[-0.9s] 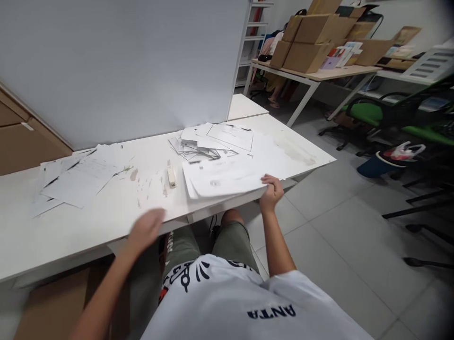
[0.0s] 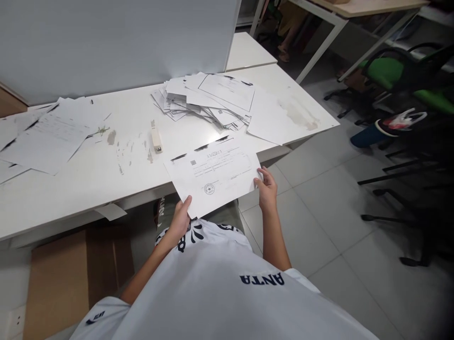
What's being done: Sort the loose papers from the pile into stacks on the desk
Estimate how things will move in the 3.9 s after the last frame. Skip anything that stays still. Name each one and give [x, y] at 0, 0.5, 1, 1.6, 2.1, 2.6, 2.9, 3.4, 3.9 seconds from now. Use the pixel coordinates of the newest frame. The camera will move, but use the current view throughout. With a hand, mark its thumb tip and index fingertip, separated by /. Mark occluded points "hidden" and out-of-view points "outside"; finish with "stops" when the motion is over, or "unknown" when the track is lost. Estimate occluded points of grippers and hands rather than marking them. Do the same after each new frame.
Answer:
stamped form sheets with table: [214, 174] [208, 174] [209, 176] [209, 177] [208, 176] [205, 181] [193, 176] [194, 173] [203, 170]
left hand: [192, 195]/[194, 194] [197, 199]/[196, 195] [192, 197]/[193, 196] [188, 196]/[189, 194] [186, 196]/[185, 193] [182, 196]/[180, 193] [163, 189]/[162, 183] [147, 160]/[143, 151] [159, 159]/[156, 150]
right hand: [255, 179]/[257, 170] [245, 171]/[244, 164] [247, 175]/[249, 166] [250, 176]/[252, 168] [250, 176]/[251, 168] [251, 176]/[254, 172] [238, 165]/[237, 158] [231, 162]/[230, 153] [240, 160]/[239, 153]

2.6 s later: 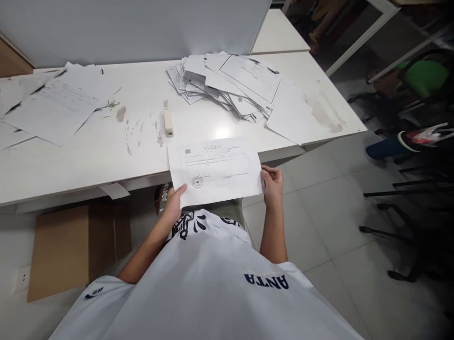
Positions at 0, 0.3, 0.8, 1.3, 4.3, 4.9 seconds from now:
stamped form sheets with table: [215, 171] [205, 165] [205, 161] [216, 160] [70, 117] [59, 117]
left hand: [188, 184]/[186, 181] [169, 174]/[168, 168] [155, 142]/[151, 131] [168, 142]/[165, 132] unknown
right hand: [262, 172]/[265, 168] [252, 159]/[250, 151] [243, 155]/[243, 145] [253, 154]/[252, 146] [114, 110]/[100, 99] [185, 82]/[176, 70]

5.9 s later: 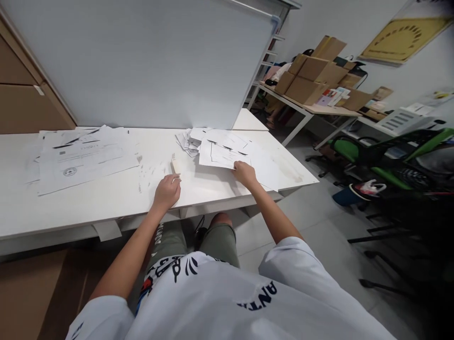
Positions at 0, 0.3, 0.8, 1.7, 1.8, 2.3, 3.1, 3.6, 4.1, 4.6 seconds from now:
bordered certificate sheet: [226, 154] [227, 169] [251, 193] [327, 210] [327, 212] [292, 220] hidden hidden hidden hidden
sheet with QR code and round seal: hidden hidden [231, 155] [241, 150] [242, 150] [247, 151] [218, 189] [220, 198] [215, 210] [213, 210]
left hand: [178, 185]/[183, 182] [192, 181]/[198, 180] [203, 166]/[201, 153] [217, 154]/[220, 143] [221, 157]/[226, 144] [230, 134]/[231, 132] [208, 215]/[218, 204] [209, 219]/[209, 209] [180, 215]/[175, 211] [176, 216]/[174, 210]
right hand: [234, 170]/[233, 170] [242, 189]/[235, 186] [269, 222]/[260, 205] [324, 231]/[317, 246] [321, 230]/[313, 241] [310, 249]/[307, 235] [215, 232]/[213, 216] [250, 199]/[243, 198] [244, 209]/[241, 209] [244, 206]/[241, 200]

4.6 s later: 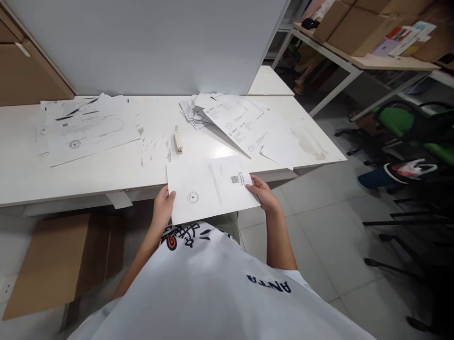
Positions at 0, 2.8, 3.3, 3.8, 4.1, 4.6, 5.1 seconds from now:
sheet with QR code and round seal: [211, 188] [98, 129] [96, 115] [92, 92] stops
printed sheet with logos and stamps: [234, 121] [234, 121] [234, 121] [234, 121] [241, 119] [233, 129] [235, 157]
left hand: [175, 192]/[174, 186] [175, 157]/[174, 148] [174, 152]/[176, 139] [169, 148]/[170, 138] [169, 147]/[170, 137] [175, 152]/[173, 137] [198, 171]/[204, 157]
right hand: [246, 185]/[245, 178] [120, 126]/[119, 121] unknown

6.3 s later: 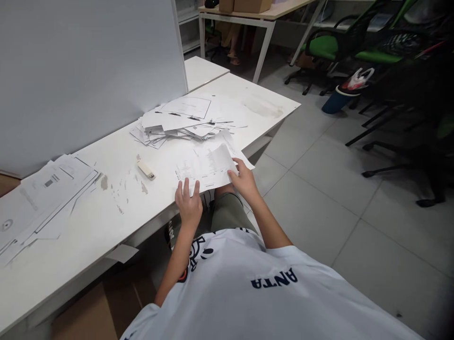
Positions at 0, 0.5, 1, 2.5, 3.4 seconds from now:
printed sheet with logos and stamps: [209, 168] [202, 172] [206, 174] [217, 192] [200, 197]
small receipt slip: [216, 161] [194, 162] [192, 168] [202, 193] [186, 195]
left hand: [195, 195]/[197, 182] [187, 200]/[191, 188] [187, 207]/[187, 194] [192, 202]/[197, 201] [172, 202]/[153, 197]
right hand: [229, 170]/[230, 159] [214, 161]/[217, 147] [201, 180]/[197, 168] [201, 190]/[196, 173] [185, 179]/[174, 179]

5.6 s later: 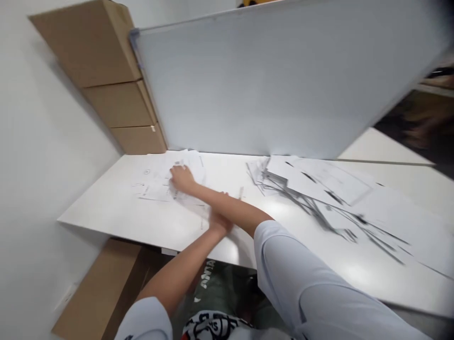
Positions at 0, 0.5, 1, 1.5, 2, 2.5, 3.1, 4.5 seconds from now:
printed sheet with logos and stamps: [162, 185] [183, 200] stops
small receipt slip: [165, 177] [186, 185] stops
bordered sheet with black edge marks: [335, 181] [335, 181] [338, 174] [328, 173] [323, 175] [312, 229] [308, 239] hidden
mostly blank white sheet: hidden hidden hidden hidden hidden [338, 180] [325, 175] [385, 268]
left hand: [234, 209]/[228, 193] [232, 198]/[226, 186] [235, 198]/[230, 186] [234, 200]/[230, 189] [233, 200]/[230, 190] [261, 229]/[276, 215] [264, 217]/[261, 199] [283, 229]/[293, 215]
right hand: [173, 180]/[169, 174] [254, 189]/[254, 178] [334, 184]/[347, 179] [330, 188]/[347, 174] [353, 188]/[349, 182] [354, 266]/[338, 248] [308, 186]/[304, 172] outside

